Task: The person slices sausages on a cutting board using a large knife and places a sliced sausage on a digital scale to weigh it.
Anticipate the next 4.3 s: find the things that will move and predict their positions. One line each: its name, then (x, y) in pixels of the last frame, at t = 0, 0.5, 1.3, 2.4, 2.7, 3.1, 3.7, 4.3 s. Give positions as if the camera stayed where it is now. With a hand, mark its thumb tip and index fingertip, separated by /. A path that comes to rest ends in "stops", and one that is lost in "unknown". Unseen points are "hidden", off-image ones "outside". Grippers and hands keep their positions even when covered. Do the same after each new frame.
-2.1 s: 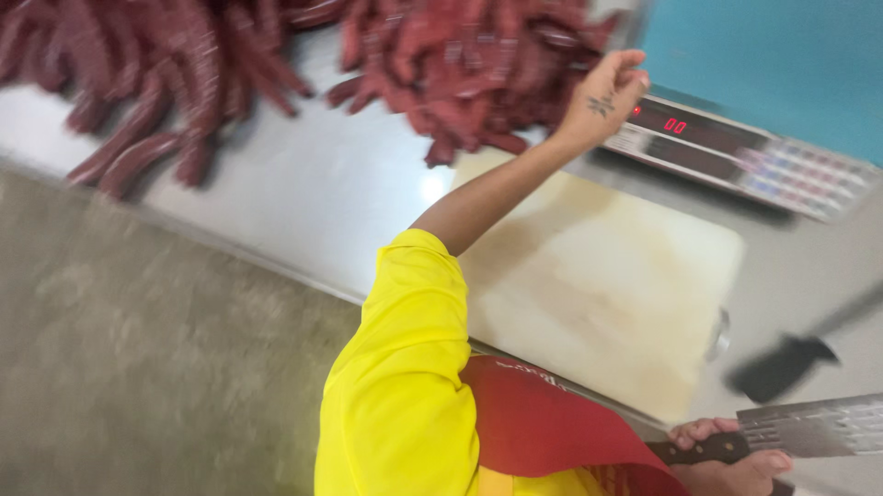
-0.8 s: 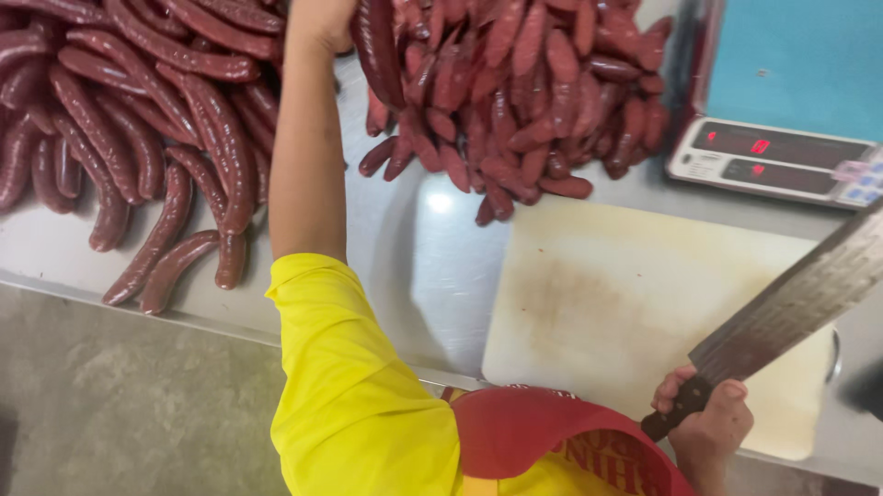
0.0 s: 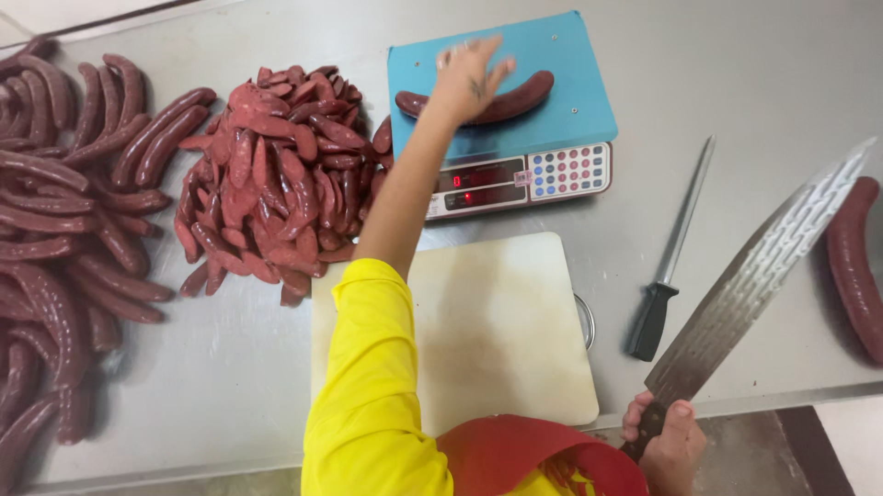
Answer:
large knife with dark handle: (745, 289) (693, 298) (518, 306) (501, 389) (415, 337) (501, 394) (473, 371) (426, 349)
dark red sausage: (479, 109) (479, 109) (404, 327) (380, 336) (379, 336) (386, 337) (393, 333) (401, 334)
left hand: (508, 68)/(497, 42) (486, 99)/(494, 88) (441, 346)/(436, 322) (434, 357)/(425, 349) (431, 357)/(423, 350) (422, 356)/(413, 347) (413, 354)/(404, 346) (403, 353)/(394, 345)
right hand: (690, 402)/(644, 399) (667, 397)/(626, 394) (573, 371)/(570, 394) (570, 436)/(587, 431) (472, 375)/(495, 382) (568, 441)/(596, 445) (545, 416)/(567, 415) (496, 397)/(504, 390)

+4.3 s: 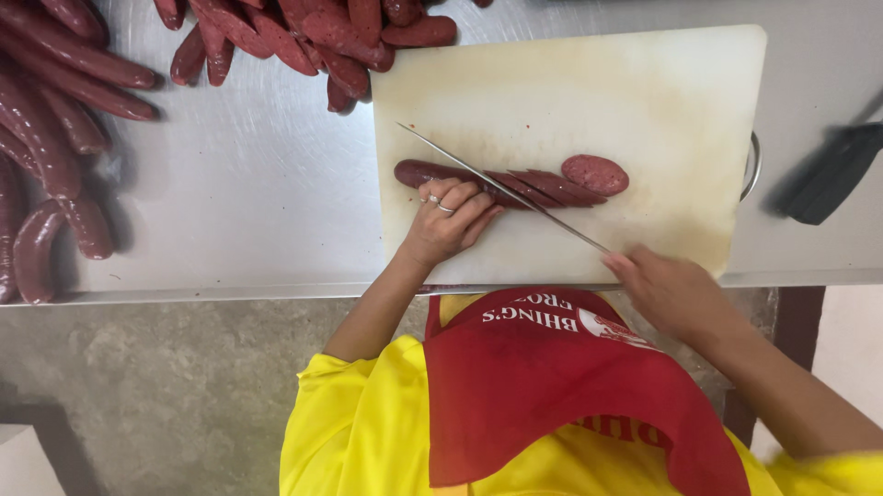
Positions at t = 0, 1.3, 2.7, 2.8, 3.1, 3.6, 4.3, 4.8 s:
large knife with dark handle: (521, 198) (459, 165) (434, 165) (462, 179) (628, 227) (551, 217) outside (513, 12)
dark red sausage: (508, 186) (540, 178) (526, 168) (521, 165) (499, 157) (471, 144) hidden hidden
left hand: (499, 206)/(493, 198) (482, 210)/(481, 197) (452, 197)/(448, 186) (446, 195)/(441, 184) (416, 149)/(409, 138) (512, 168)/(426, 140) outside outside
right hand: (611, 274)/(615, 262) (556, 232)/(547, 215) (517, 214)/(539, 226) (542, 226)/(557, 236) (680, 277)/(681, 325) (598, 238)/(603, 284) outside (521, 126)/(499, 155)

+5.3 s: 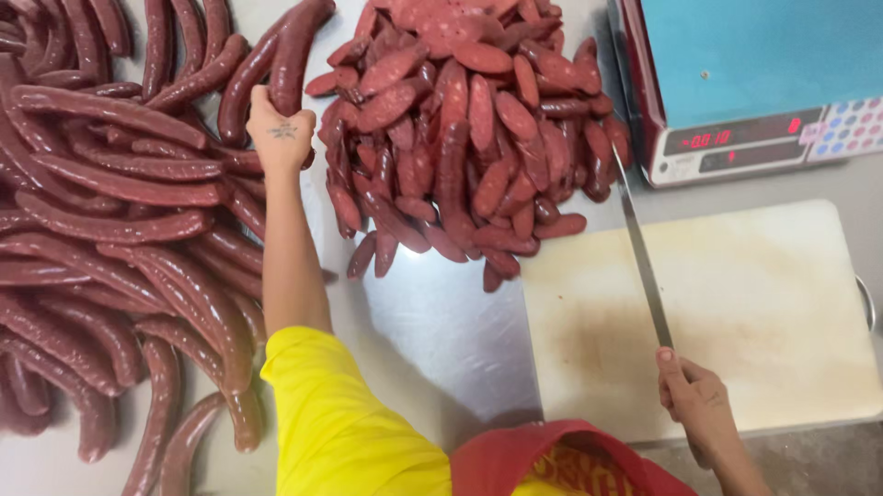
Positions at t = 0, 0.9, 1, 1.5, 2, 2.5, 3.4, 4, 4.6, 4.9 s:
large knife with dark handle: (648, 282) (686, 383) (680, 391) (566, 340) (675, 401) (677, 406) (646, 394) (672, 411) (627, 381) (681, 414)
dark red sausage: (294, 52) (607, 378) (601, 375) (594, 378) (604, 378) (616, 378) (621, 368) (638, 373) stops
left hand: (302, 103)/(280, 89) (611, 390)/(623, 371) (621, 394)/(626, 385) (618, 395)/(622, 387) (621, 392)/(620, 386) (613, 387)/(604, 377) (596, 386)/(592, 378) (585, 382)/(585, 374) (575, 382)/(576, 375) (575, 381)/(574, 372)
right hand: (664, 351)/(666, 396) (783, 435)/(786, 449) (798, 448)/(804, 455) (659, 383)/(678, 389) (785, 457)/(821, 475) (813, 487)/(789, 458) (745, 446)/(770, 457) (791, 476)/outside (734, 437)/(710, 411) (798, 475)/outside

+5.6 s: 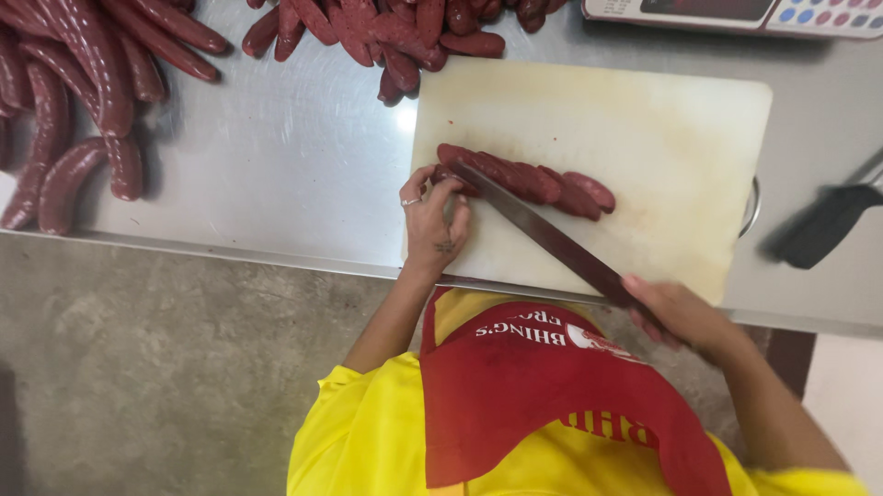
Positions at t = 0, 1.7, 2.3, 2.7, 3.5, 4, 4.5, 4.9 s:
large knife with dark handle: (559, 244) (562, 16) (616, 32) (747, 27) outside outside (654, 125) (612, 185)
long dark red sausage: hidden hidden outside outside outside outside (525, 128) (500, 103)
right hand: (631, 278)/(646, 327) (547, 102)/(518, 142) (593, 135)/(551, 165) (701, 155)/(636, 175) (845, 241)/(762, 242) (833, 247)/(753, 244) (721, 211)/(694, 242) (703, 243)/(719, 257)

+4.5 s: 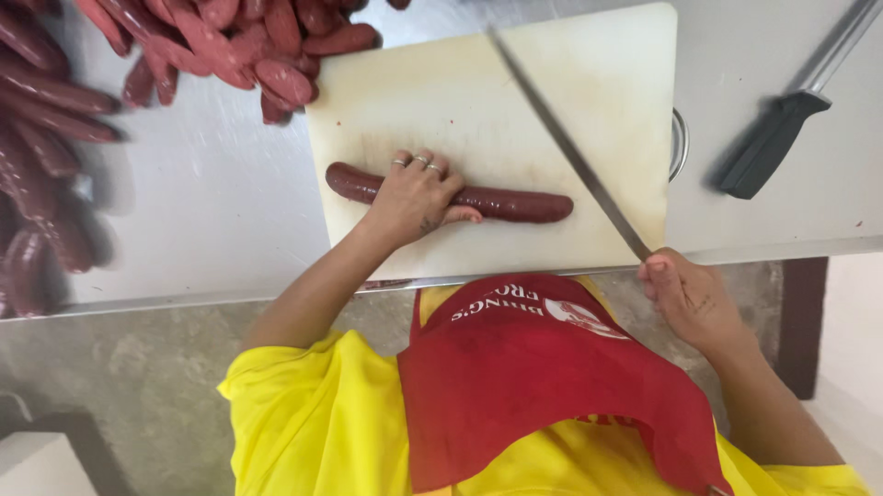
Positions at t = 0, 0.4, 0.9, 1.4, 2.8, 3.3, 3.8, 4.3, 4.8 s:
large knife with dark handle: (582, 168) (558, 225) (448, 164) (482, 198) (446, 172) (532, 236) (511, 215) (429, 172) (451, 187)
long dark red sausage: (450, 200) (414, 189) (402, 189) (407, 191) (433, 182) (448, 187) (460, 185) (469, 185) (486, 183)
left hand: (481, 227)/(449, 193) (497, 219)/(491, 209) (494, 222)/(485, 221) (492, 220)/(487, 214) (464, 207)/(459, 198) (451, 209)/(446, 201) (443, 204)/(433, 198) (433, 216)/(435, 202) (441, 208)/(437, 200)
right hand: (660, 258)/(644, 281) (651, 284)/(674, 289) (530, 221)/(554, 230) (565, 246)/(585, 264) (521, 223)/(546, 246) (611, 293)/(646, 313) (594, 278)/(615, 282) (504, 229)/(514, 220) (520, 242)/(546, 248)

